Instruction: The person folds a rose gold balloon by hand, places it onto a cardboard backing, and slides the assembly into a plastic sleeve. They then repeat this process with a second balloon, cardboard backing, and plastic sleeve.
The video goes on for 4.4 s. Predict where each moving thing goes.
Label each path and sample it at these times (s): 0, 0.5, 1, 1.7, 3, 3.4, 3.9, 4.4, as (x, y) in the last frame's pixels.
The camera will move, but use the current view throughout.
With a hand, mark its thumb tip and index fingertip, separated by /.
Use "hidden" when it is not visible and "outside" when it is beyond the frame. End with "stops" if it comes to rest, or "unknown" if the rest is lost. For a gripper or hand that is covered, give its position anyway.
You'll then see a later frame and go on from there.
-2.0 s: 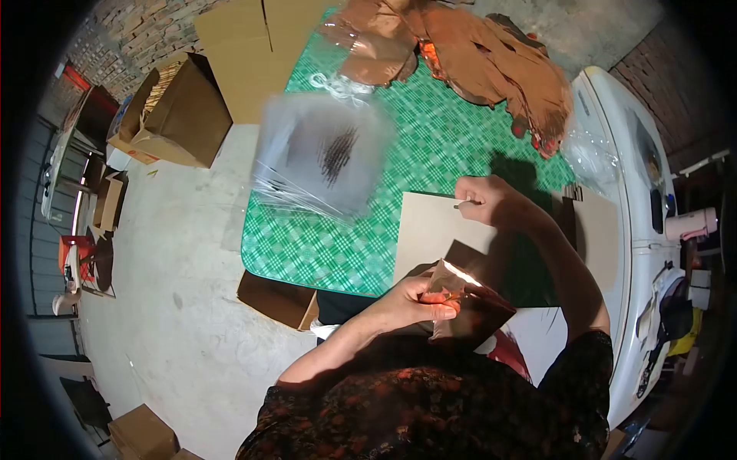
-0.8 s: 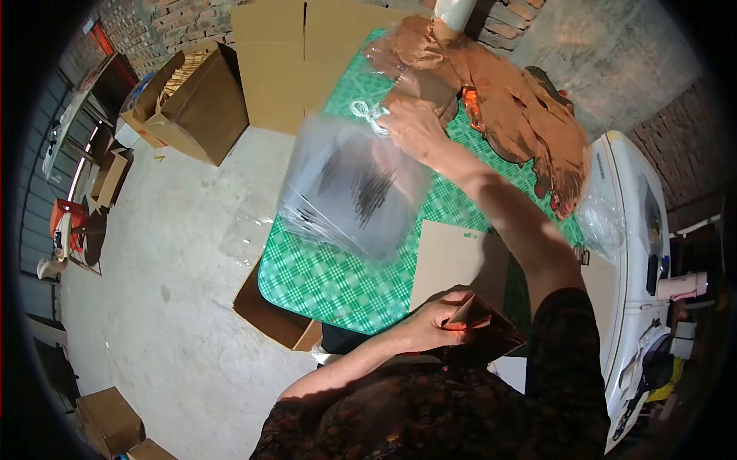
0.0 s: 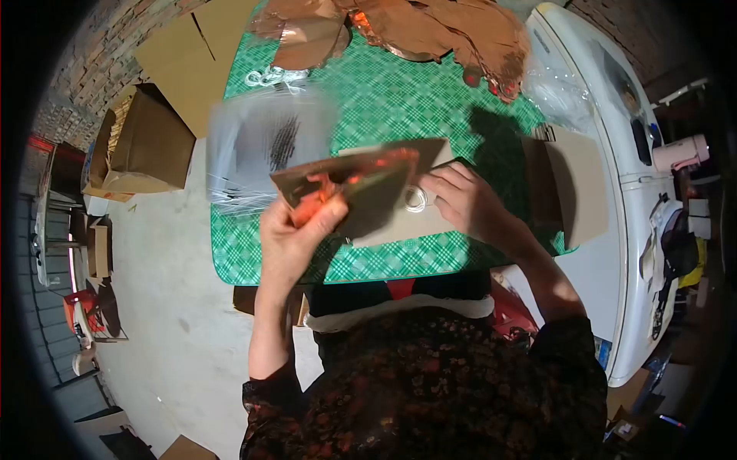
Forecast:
folded rose gold foil balloon: (359, 186) (410, 191) (409, 190) (413, 188) (413, 186) (402, 191) stops
left hand: (342, 209)/(332, 187) (406, 212)/(408, 205) (416, 213)/(416, 205) (419, 196)/(408, 155) (413, 199)/(400, 157) (406, 198)/(396, 155) (355, 202)/(358, 172) (359, 204)/(356, 170)
right hand: (442, 199)/(427, 182) (455, 216)/(455, 200) (441, 217)/(434, 195) (441, 215)/(435, 195) (421, 198)/(431, 153) (392, 200)/(400, 152) (384, 207)/(390, 158) (383, 206)/(388, 158)

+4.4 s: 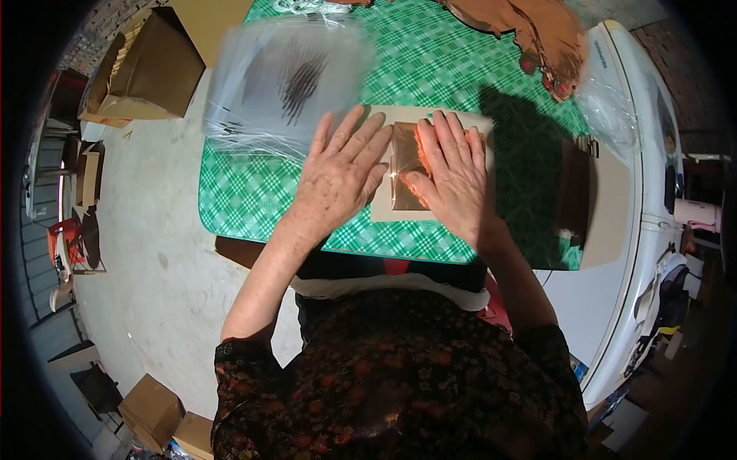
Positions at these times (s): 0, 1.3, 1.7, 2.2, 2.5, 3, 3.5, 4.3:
left hand: (382, 166)/(388, 127) (396, 167)/(400, 134) (398, 155)/(403, 130) (391, 142)/(397, 126) (381, 171)/(391, 154) (381, 191)/(395, 166) (386, 194)/(395, 163) (380, 207)/(403, 156)
right hand: (407, 174)/(427, 122) (404, 180)/(415, 130) (400, 186)/(408, 132) (401, 187)/(408, 135) (401, 186)/(408, 135) (401, 187)/(410, 134) (400, 191)/(407, 138) (402, 201)/(406, 141)

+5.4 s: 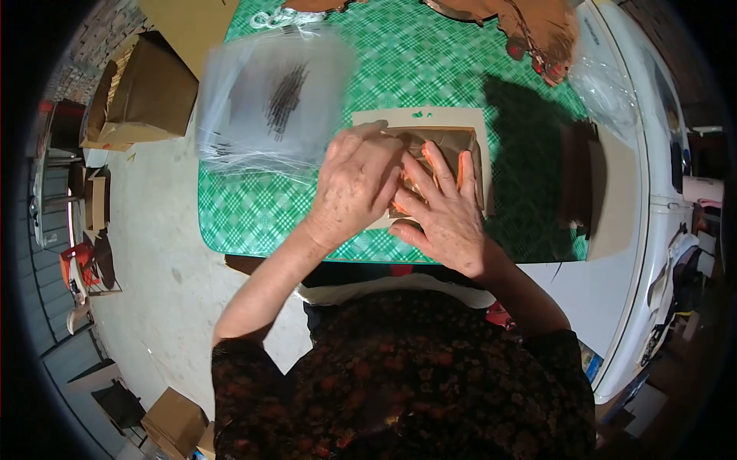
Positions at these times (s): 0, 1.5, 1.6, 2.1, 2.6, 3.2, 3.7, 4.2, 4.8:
folded rose gold foil balloon: (431, 170) (451, 168) stops
left hand: (398, 173)/(402, 138) (466, 204)/(465, 137) unknown
right hand: (392, 229)/(392, 188) (510, 174)/(500, 155) (509, 166)/(497, 147) (492, 161)/(484, 141) (476, 145)/(475, 133) (479, 173)/(481, 152) (480, 185)/(486, 163) (480, 185)/(489, 171) (478, 211)/(483, 205)

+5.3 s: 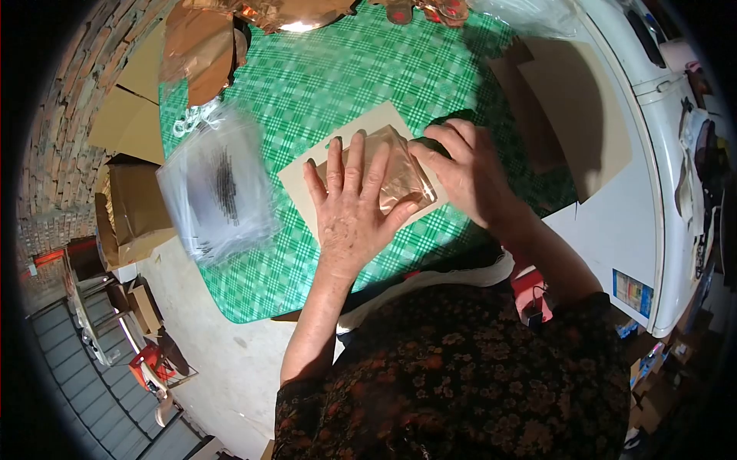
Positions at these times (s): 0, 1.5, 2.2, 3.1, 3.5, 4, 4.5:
left hand: (417, 204)/(383, 143) (405, 195)/(375, 143) (402, 193)/(381, 144) (406, 191)/(386, 147) (409, 193)/(386, 146) stops
right hand: (433, 168)/(417, 145) (440, 187)/(417, 167) (433, 199)/(415, 181) (434, 205)/(415, 197) (446, 200)/(428, 189) (434, 215)/(425, 182) (408, 237)/(408, 166)

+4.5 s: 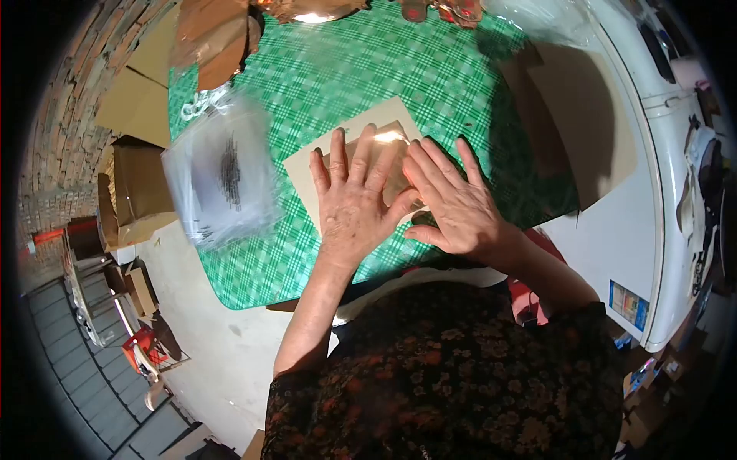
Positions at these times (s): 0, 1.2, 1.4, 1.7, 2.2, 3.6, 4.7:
folded rose gold foil balloon: (371, 172) (399, 246) (400, 244) (400, 244) (397, 245) (492, 213) (489, 231)
cardboard backing card: (368, 170) (387, 239) (389, 238) (388, 241) (391, 239) (483, 205) (482, 224)
clear plastic sleeve: hidden hidden hidden hidden (215, 182) (277, 154) (333, 124)
left hand: (414, 192)/(393, 142) (419, 253)/(413, 212) (416, 253)/(412, 209) (415, 256)/(407, 207) (251, 188)/(233, 185) (268, 154)/(259, 142) (372, 156)/(368, 115)
right hand: (409, 233)/(413, 162) (409, 295)/(391, 268) (411, 270)/(386, 253) (400, 288)/(398, 265) (403, 273)/(388, 264) (481, 264)/(486, 231) (491, 281)/(486, 257)

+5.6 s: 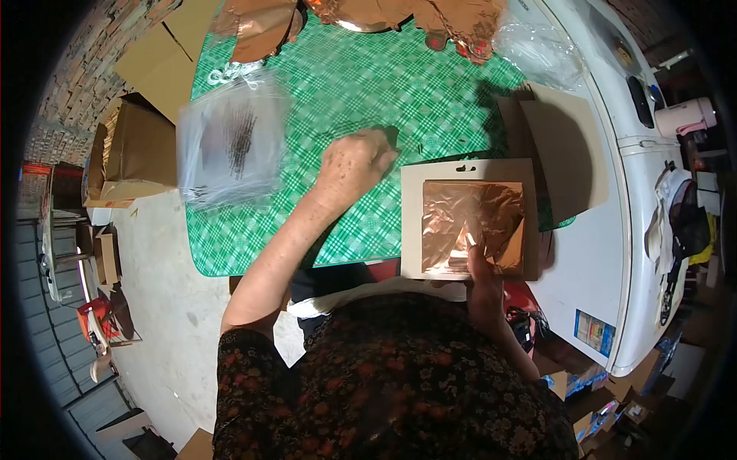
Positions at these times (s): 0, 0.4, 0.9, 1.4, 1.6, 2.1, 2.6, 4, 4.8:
folded rose gold foil balloon: (472, 228) (470, 217) (471, 208) (470, 195) (467, 199) (415, 235) (412, 231) (427, 223) (413, 218)
cardboard backing card: (469, 221) (465, 210) (466, 204) (463, 191) (462, 194) (413, 229) (411, 226) (420, 219) (411, 212)
left hand: (392, 155)/(379, 151) (397, 164)/(386, 152) (380, 173)/(379, 157) (383, 172)/(383, 150) (376, 164)/(376, 152) (395, 164)/(383, 160) (387, 163)/(378, 158) (404, 142)/(396, 142) (395, 138)/(388, 132)
right hand: (466, 276)/(467, 243) (460, 260)/(461, 234) (472, 230)/(455, 214) (474, 215)/(437, 215) (466, 226)/(446, 215) (426, 260)/(415, 250) (426, 249)/(409, 253) (447, 230)/(445, 251) (427, 224)/(421, 247)

